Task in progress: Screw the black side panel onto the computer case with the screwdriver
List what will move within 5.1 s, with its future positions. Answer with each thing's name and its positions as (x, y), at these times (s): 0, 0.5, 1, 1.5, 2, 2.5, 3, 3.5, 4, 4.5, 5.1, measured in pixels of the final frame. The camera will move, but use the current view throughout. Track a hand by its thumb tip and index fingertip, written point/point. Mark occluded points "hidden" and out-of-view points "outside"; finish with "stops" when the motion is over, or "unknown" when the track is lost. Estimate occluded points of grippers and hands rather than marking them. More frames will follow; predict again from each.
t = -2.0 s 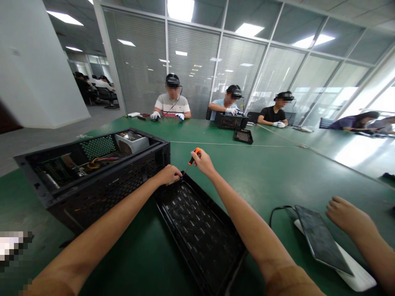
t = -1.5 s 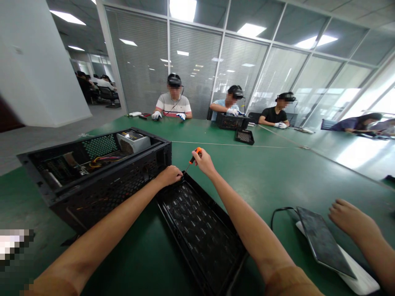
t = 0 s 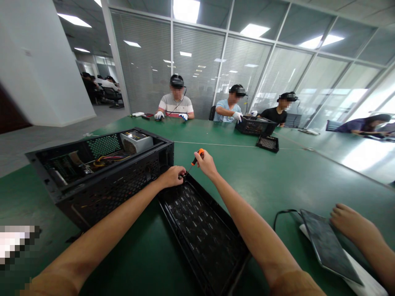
right hand: (195, 153)/(197, 157) (195, 154)/(196, 157) (196, 153)/(198, 157) (190, 155)/(192, 153) (189, 152)/(189, 151) (187, 152)/(189, 151) (191, 151)/(190, 153) (186, 152)/(189, 151) stops

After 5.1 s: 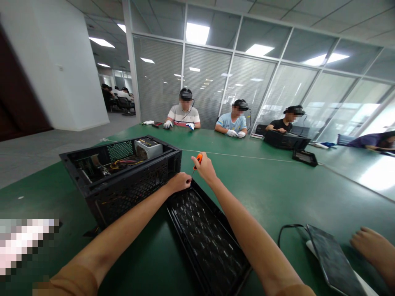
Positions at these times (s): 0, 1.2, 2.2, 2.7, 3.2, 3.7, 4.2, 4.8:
orange-handled screwdriver: (196, 165) (214, 237) (205, 187) (202, 190) (204, 203) (206, 231) (201, 230) (201, 229)
black computer case with mesh vents: (123, 178) (117, 172) (156, 135) (160, 132) (180, 127) stops
black slotted side panel: (207, 233) (199, 145) stops
left hand: (189, 183)/(189, 184) (124, 173)/(128, 176) (172, 133)/(171, 136) (172, 134)/(171, 136) (173, 188)/(176, 190) (161, 229)/(166, 225) (165, 236)/(166, 237) (164, 233)/(168, 234)
right hand: (193, 158)/(197, 158) (192, 237)/(195, 234) (192, 183)/(193, 184) (188, 188)/(190, 189) (188, 202)/(189, 202) (185, 233)/(188, 229) (183, 235)/(185, 229) (183, 234)/(184, 228)

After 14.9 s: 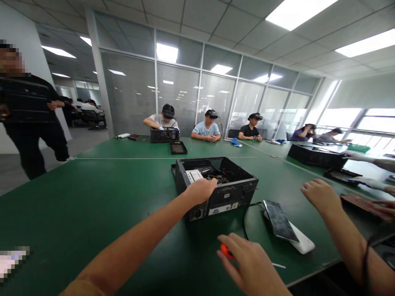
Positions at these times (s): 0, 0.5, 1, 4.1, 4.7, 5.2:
orange-handled screwdriver: (247, 257) (235, 206) (198, 189) (184, 235) (194, 178) (185, 172)
black computer case with blue fan: (215, 186) (179, 192) (138, 201) (108, 198) stops
plain black side panel: (173, 171) (173, 171) (173, 171) (146, 243) (154, 242) (157, 232)
left hand: (217, 188)/(213, 188) (163, 180)/(163, 183) (101, 162)/(101, 170) unknown
right hand: (225, 251)/(220, 241) (220, 205)/(224, 201) (182, 199)/(190, 192) (161, 252)/(172, 235) (192, 172)/(191, 168) (186, 167)/(187, 166)

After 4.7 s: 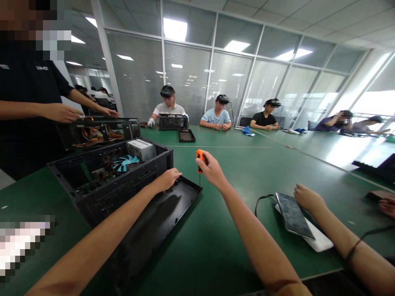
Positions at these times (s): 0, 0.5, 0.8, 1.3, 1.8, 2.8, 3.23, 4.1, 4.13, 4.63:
orange-handled screwdriver: (200, 166) (191, 160) (191, 160) (189, 161) stops
right hand: (197, 159)/(197, 155) (192, 155)/(193, 153) (191, 155)/(193, 153) (189, 157)/(191, 156) (189, 157)/(191, 156) (186, 158)/(189, 155) (187, 158)/(189, 155) (189, 156)/(190, 157) (188, 156)/(190, 157) (186, 156)/(189, 156)

